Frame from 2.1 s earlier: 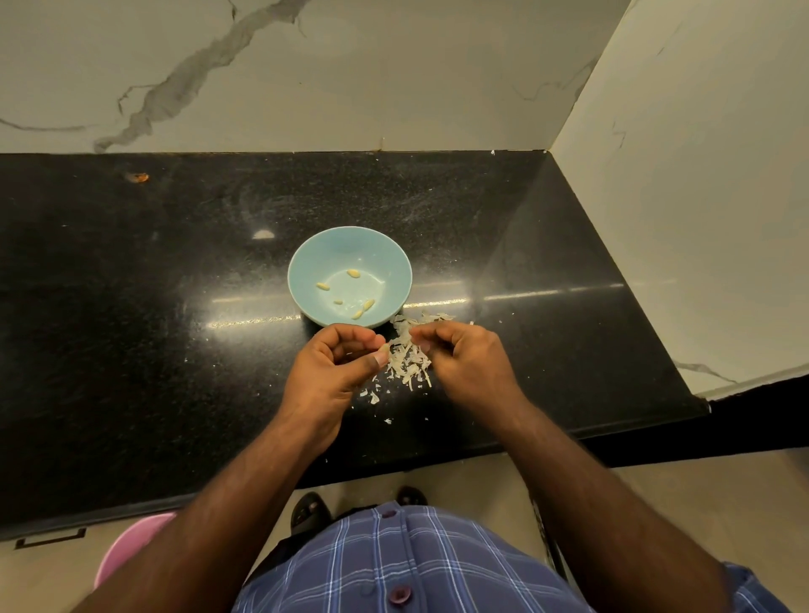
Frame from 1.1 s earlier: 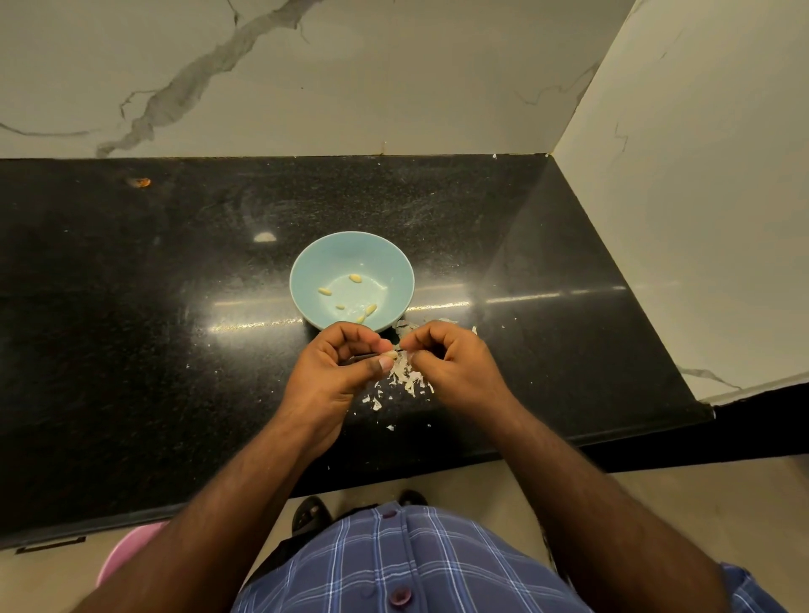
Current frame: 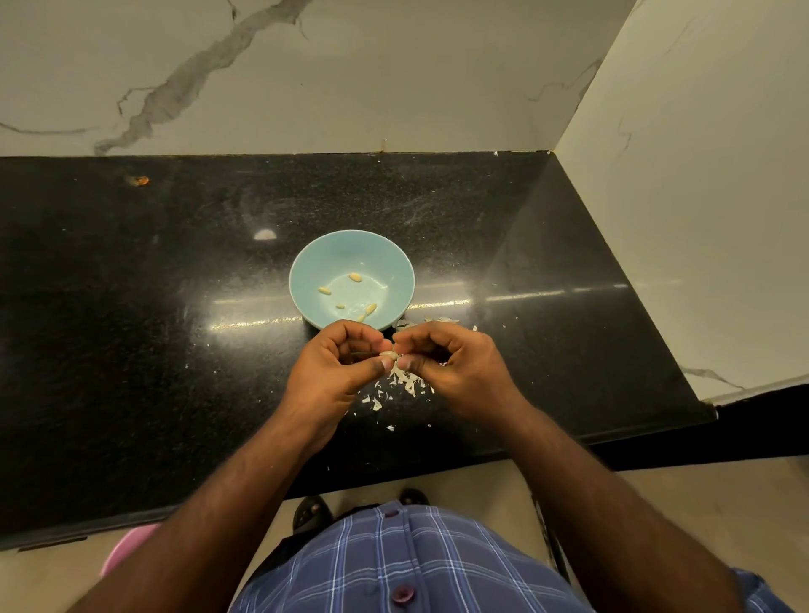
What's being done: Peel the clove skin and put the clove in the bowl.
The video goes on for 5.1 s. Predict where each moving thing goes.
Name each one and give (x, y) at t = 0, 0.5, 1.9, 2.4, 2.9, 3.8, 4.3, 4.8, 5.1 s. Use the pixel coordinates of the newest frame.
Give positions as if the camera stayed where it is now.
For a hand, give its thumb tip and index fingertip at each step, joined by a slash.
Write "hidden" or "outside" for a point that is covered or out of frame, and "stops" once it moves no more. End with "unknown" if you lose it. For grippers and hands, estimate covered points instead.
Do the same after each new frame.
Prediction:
right hand: (403, 359)/(397, 337) (400, 357)/(395, 345) (402, 365)/(404, 368) (405, 359)/(404, 339) (407, 358)/(402, 349) (401, 360)/(401, 347) (411, 351)/(401, 339) (414, 351)/(400, 338) (426, 347)/(414, 341)

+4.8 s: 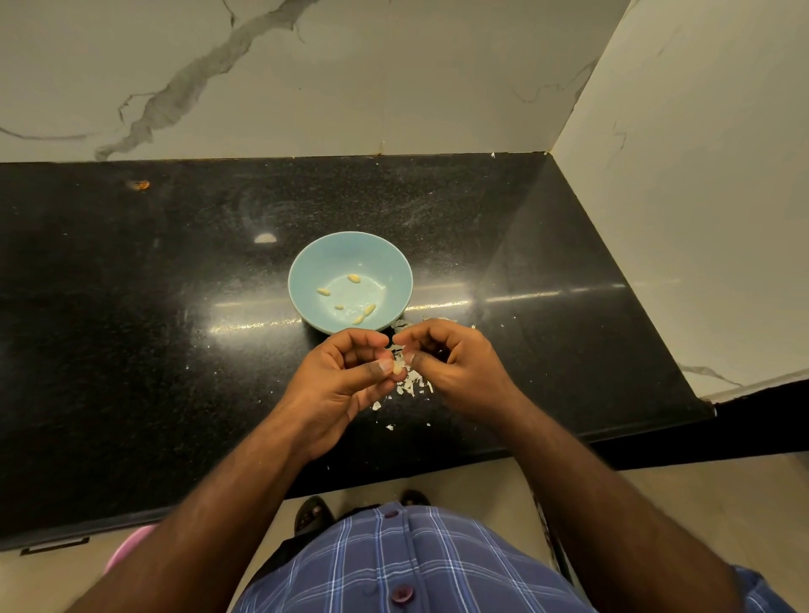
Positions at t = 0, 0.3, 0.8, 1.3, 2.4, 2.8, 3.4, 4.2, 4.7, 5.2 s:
small garlic clove: (397, 367) (393, 368) (391, 362) (391, 364) (388, 354) (393, 354) stops
right hand: (412, 350)/(397, 338) (424, 346)/(412, 340) (394, 373)/(390, 342) (394, 366)/(392, 356) (421, 349)/(414, 337) (395, 359)/(385, 334) (403, 353)/(401, 353) (413, 354)/(404, 348) (412, 351)/(405, 338) (405, 359)/(404, 339)

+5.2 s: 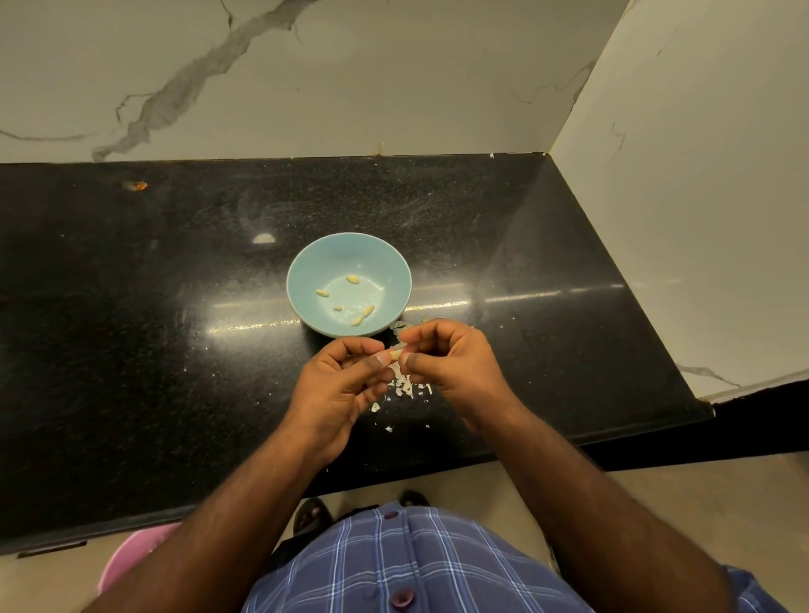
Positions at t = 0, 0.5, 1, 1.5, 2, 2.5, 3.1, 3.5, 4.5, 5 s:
small garlic clove: (394, 355) (389, 351) (386, 357) (392, 322) (327, 301) stops
slender garlic clove: hidden hidden hidden hidden hidden (345, 382) (376, 366) (387, 369) (381, 370) (380, 365)
left hand: (387, 359)/(383, 349) (383, 356)/(390, 346) (379, 357)/(380, 354) (323, 359)/(342, 338) (307, 378)/(313, 360) (305, 370)/(310, 355) (376, 375)/(375, 365) (380, 375)/(386, 358) (380, 368)/(385, 356) (370, 372)/(383, 377)
right hand: (404, 360)/(403, 340) (413, 356)/(408, 341) (409, 358)/(395, 338) (390, 324)/(387, 316) (362, 364)/(346, 357) (351, 371)/(346, 371) (382, 362)/(381, 350) (398, 374)/(393, 350) (406, 379)/(405, 369) (409, 367)/(403, 352)

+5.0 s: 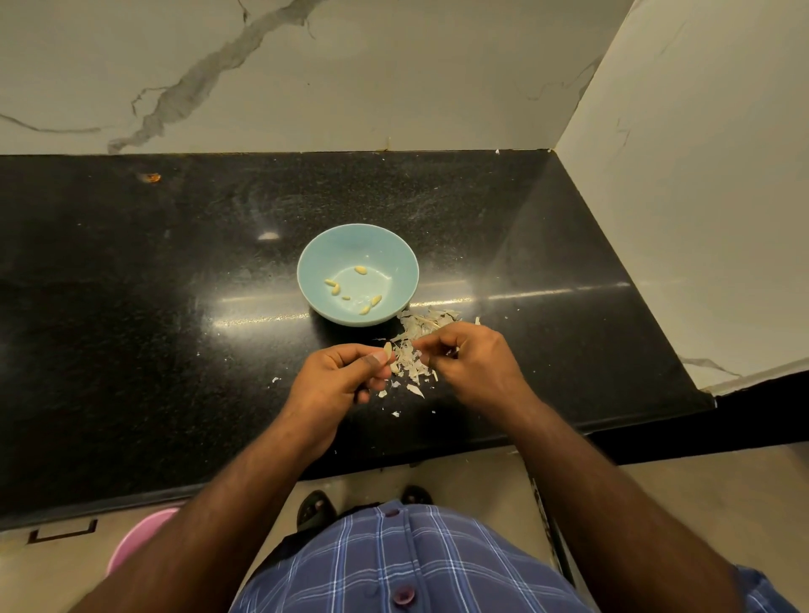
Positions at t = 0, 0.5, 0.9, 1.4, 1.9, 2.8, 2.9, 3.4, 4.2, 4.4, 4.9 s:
left hand: (379, 356)/(391, 361) (385, 360)/(399, 362) (384, 350)/(395, 354) (385, 346)/(393, 344) (385, 343)/(394, 336) (385, 344)/(391, 335) (384, 346)/(390, 337) (384, 345)/(391, 336) (389, 350)/(394, 336) (390, 350)/(395, 334) (381, 337)/(390, 328)
right hand: (417, 353)/(411, 337) (395, 356)/(391, 346) (398, 339)/(397, 331) (403, 340)/(397, 321) (403, 341)/(398, 323) (404, 342)/(398, 323) (403, 344)/(397, 323) (414, 333)/(405, 325) (401, 352)/(405, 331) (402, 351)/(405, 332) (401, 345)/(399, 324)

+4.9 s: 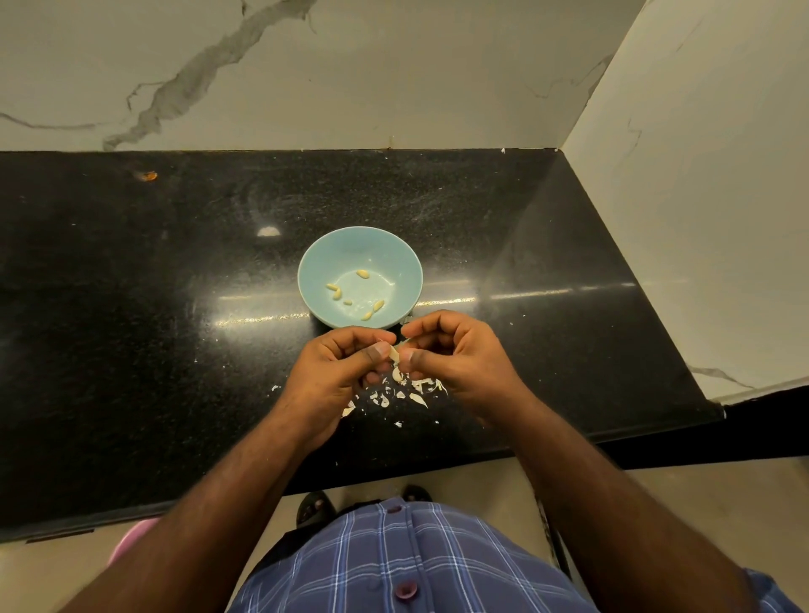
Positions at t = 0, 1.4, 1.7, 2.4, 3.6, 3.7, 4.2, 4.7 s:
left hand: (384, 348)/(394, 339) (390, 360)/(391, 339) (392, 361)/(392, 346) (394, 375)/(400, 359) (395, 356)/(383, 337) stops
right hand: (405, 357)/(404, 335) (405, 358)/(388, 333) (398, 362)/(398, 356) (412, 379)/(407, 370) (400, 358)/(402, 346) (399, 356)/(402, 350) (403, 350)/(403, 336) (408, 353)/(401, 331)

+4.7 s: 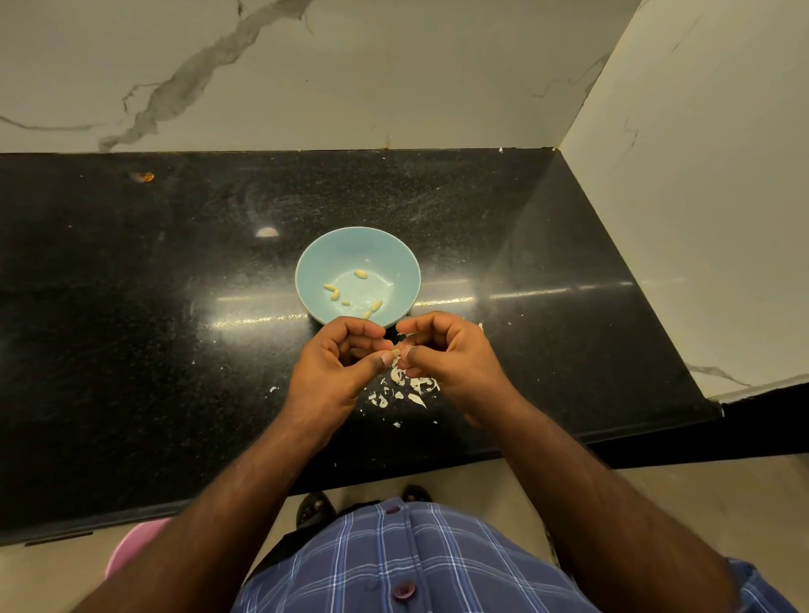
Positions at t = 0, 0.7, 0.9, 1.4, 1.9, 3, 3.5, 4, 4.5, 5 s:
left hand: (390, 358)/(381, 336) (389, 353)/(392, 330) (380, 347)/(388, 331) (384, 347)/(385, 332) (392, 354)/(381, 342) (396, 361)/(401, 359) (389, 357)/(396, 359) (390, 362)/(394, 354) (376, 363)/(376, 352) (381, 358)/(383, 356)
right hand: (406, 353)/(398, 332) (408, 352)/(399, 334) (428, 347)/(411, 347) (407, 347)/(397, 321) (394, 363)/(395, 350) (411, 352)/(410, 350) (404, 355)/(401, 344) (426, 344)/(418, 351) (434, 338)/(426, 327) (392, 360)/(391, 352)

